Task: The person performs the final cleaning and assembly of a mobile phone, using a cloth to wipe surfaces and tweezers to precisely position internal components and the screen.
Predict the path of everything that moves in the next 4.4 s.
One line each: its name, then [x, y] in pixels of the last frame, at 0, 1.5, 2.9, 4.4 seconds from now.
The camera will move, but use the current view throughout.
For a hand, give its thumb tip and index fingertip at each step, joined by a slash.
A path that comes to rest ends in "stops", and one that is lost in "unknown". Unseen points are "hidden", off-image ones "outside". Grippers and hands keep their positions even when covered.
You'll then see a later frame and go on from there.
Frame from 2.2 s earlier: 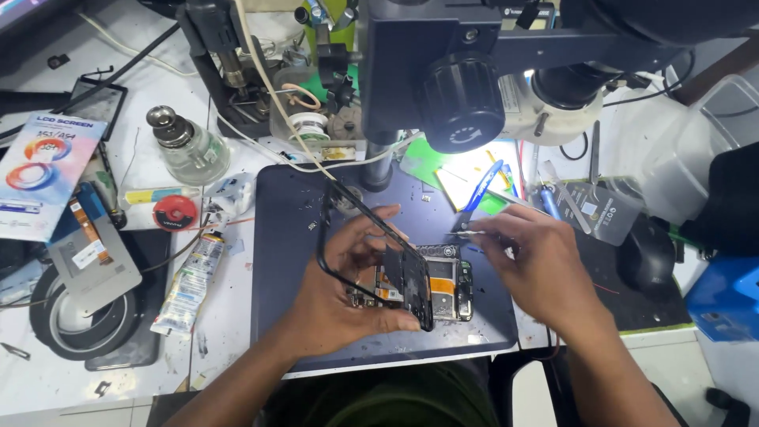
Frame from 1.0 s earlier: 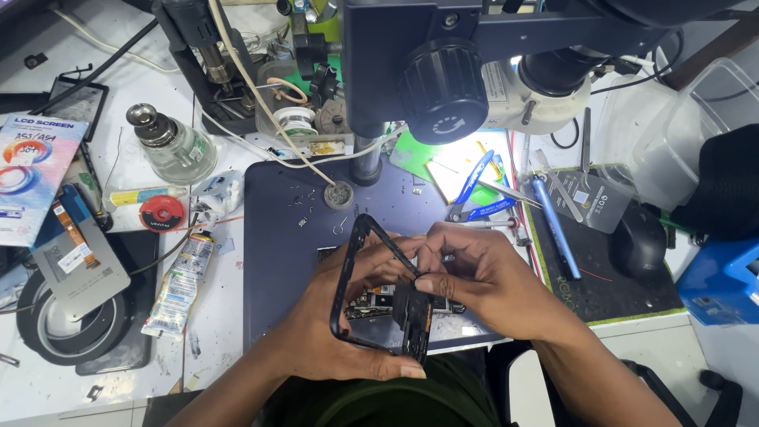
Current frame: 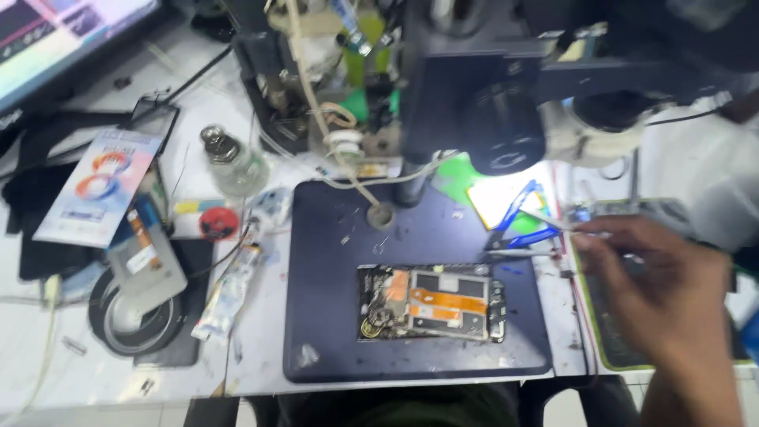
black phone frame: hidden [400, 272] [408, 278] [415, 283]
long metal tweezers: [550, 221] [556, 224] [562, 309] [589, 309]
left hand: [406, 425]/[437, 297] [437, 336]/[427, 248] [438, 347]/[433, 244] [447, 349]/[436, 248]
right hand: [582, 238]/[580, 235] [579, 235]/[567, 233] [511, 291]/[518, 280] [515, 297]/[520, 304]

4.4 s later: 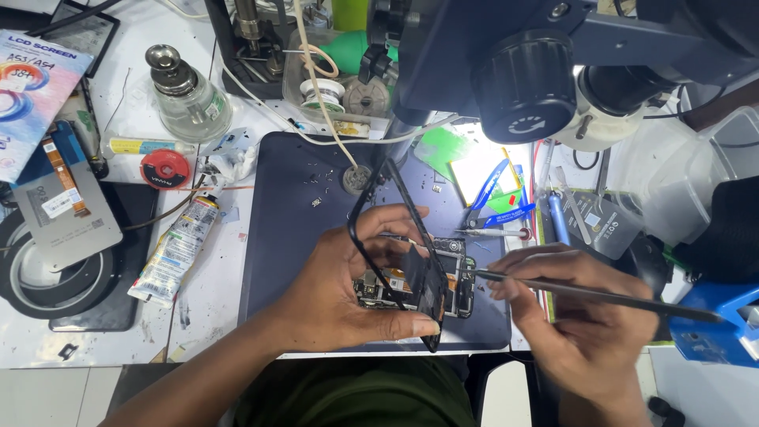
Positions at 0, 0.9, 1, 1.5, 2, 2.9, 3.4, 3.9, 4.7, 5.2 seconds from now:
black phone frame: [400, 255] [356, 325] [355, 319] [400, 268] [417, 300] [415, 295] [424, 280] [441, 283] [450, 292] [433, 279]
long metal tweezers: [593, 295] [609, 213] stops
left hand: [430, 327]/[425, 219] [386, 291]/[430, 279] [394, 264]/[430, 267] [441, 365]/[433, 227] [422, 272]/[434, 300] [423, 283]/[450, 291] [451, 331]/[447, 249] [481, 375]/[469, 250] [486, 392]/[465, 254] [464, 365]/[447, 243]
right hand: [506, 278]/[509, 285] [489, 249]/[488, 248] [492, 250]/[483, 249] [492, 242]/[495, 246] [437, 337]/[426, 325] [459, 329]/[447, 312] [435, 271]/[437, 278] [446, 272]/[446, 274] [456, 278]/[451, 269] [459, 277]/[452, 263]

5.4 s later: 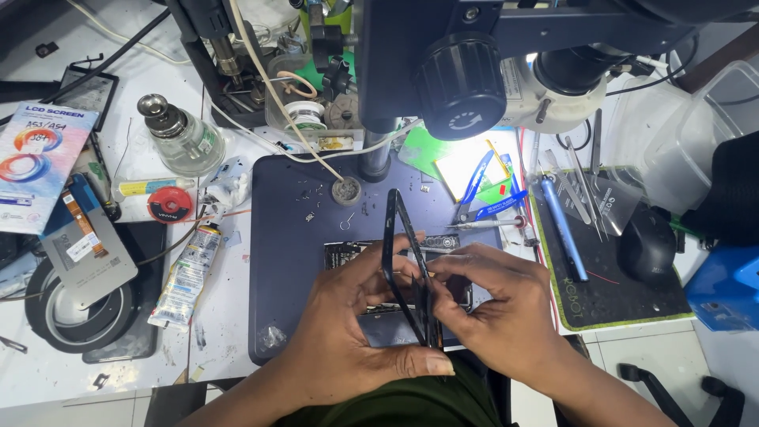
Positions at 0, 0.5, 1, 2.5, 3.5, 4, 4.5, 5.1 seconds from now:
black phone frame: [413, 279] [408, 274] [408, 278] [385, 274] [354, 345] [256, 277] [267, 272] [257, 283]
left hand: [444, 363]/[420, 244] [441, 354]/[419, 237] [444, 370]/[425, 244] [399, 325]/[401, 225] [349, 288]/[415, 309] [192, 211]/[281, 192] [221, 210]/[283, 188] [183, 224]/[276, 193]
right hand: [438, 279]/[431, 267] [435, 281]/[431, 264] [443, 272]/[434, 260] [458, 261]/[454, 259] [493, 242]/[480, 226] [653, 189]/[629, 190] [633, 191]/[625, 201] [528, 217]/[518, 204]

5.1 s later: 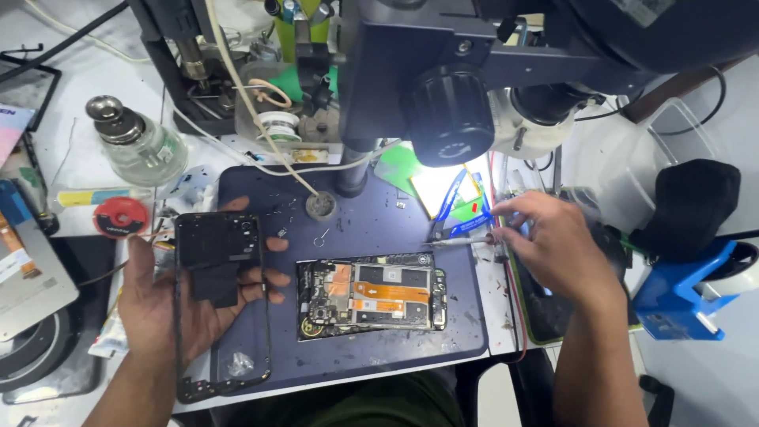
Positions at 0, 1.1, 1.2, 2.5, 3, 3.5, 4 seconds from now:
black phone frame: [222, 305] [306, 345] [260, 319] [204, 286] [206, 283] stops
phone battery with yellow edges: [446, 190] [446, 190] [446, 190] [449, 185] [522, 170] [537, 166] [554, 161]
green cloth: [403, 170] [403, 170] [403, 170] [403, 170] [403, 170] [403, 170] [468, 195]
left hand: [135, 240]/[245, 205] [287, 294]/[316, 240] [239, 274]/[278, 222] [125, 237]/[209, 188] [133, 234]/[211, 186] [136, 235]/[214, 189] [143, 237]/[217, 188]
right hand: [500, 232]/[491, 219] [410, 258]/[417, 266] [448, 252]/[445, 239] [449, 199]/[469, 200] [530, 158]/[565, 161] [495, 172]/[520, 173] [474, 186]/[494, 180]

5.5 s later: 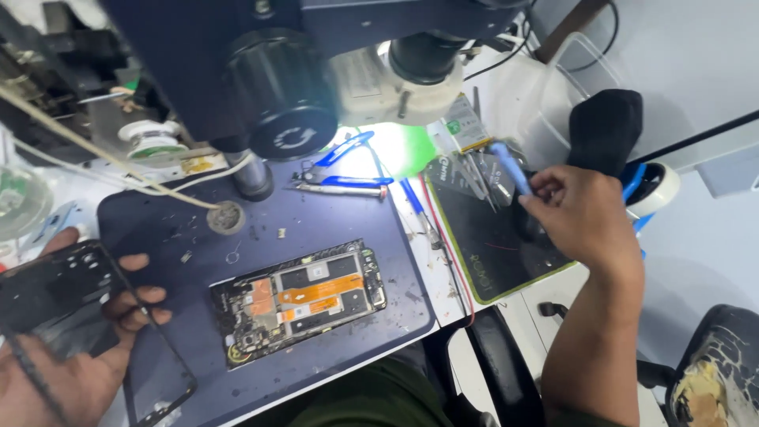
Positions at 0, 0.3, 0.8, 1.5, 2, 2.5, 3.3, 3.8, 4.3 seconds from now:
black phone frame: [89, 342] [94, 334] [91, 336] [86, 341] [80, 341] outside outside outside outside
green cloth: [403, 152] [403, 152] [403, 152] [409, 146] [488, 120] [474, 126] stops
light blue screwdriver: [512, 170] [471, 228] [464, 233] stops
left hand: [41, 269]/[76, 228] [44, 268]/[78, 229] [42, 262]/[76, 224] outside/[71, 231] outside/[61, 231] outside unknown
right hand: [520, 201]/[524, 193] [474, 216]/[477, 216] [612, 106]/[594, 102] [408, 149]/[443, 139] [491, 125]/[526, 115] [438, 149]/[439, 152] [391, 184]/[403, 193] [393, 190]/[401, 191] [290, 351]/[272, 303]

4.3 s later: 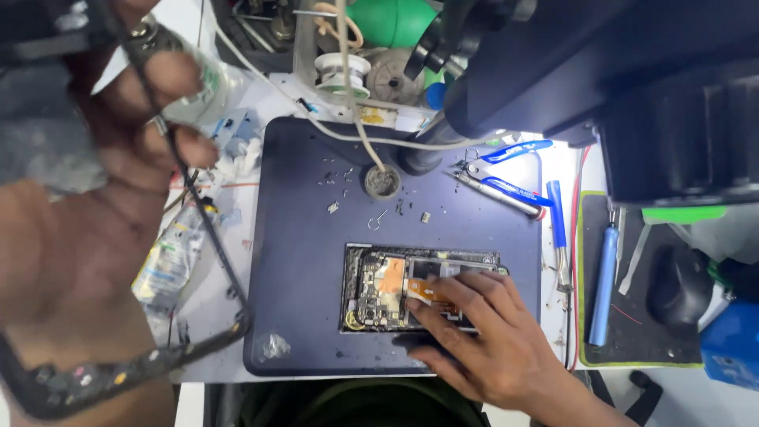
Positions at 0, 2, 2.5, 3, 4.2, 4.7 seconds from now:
black phone frame: [95, 202] hidden hidden [92, 231] hidden [126, 242]
green cloth: [684, 215] [684, 215] [684, 215] [693, 181] [712, 201] [712, 201]
right hand: [410, 357]/[412, 305] [667, 293]/[717, 301] [663, 297]/[700, 297] [689, 186]/[721, 160] [498, 147]/[504, 125] [497, 129]/[514, 82]

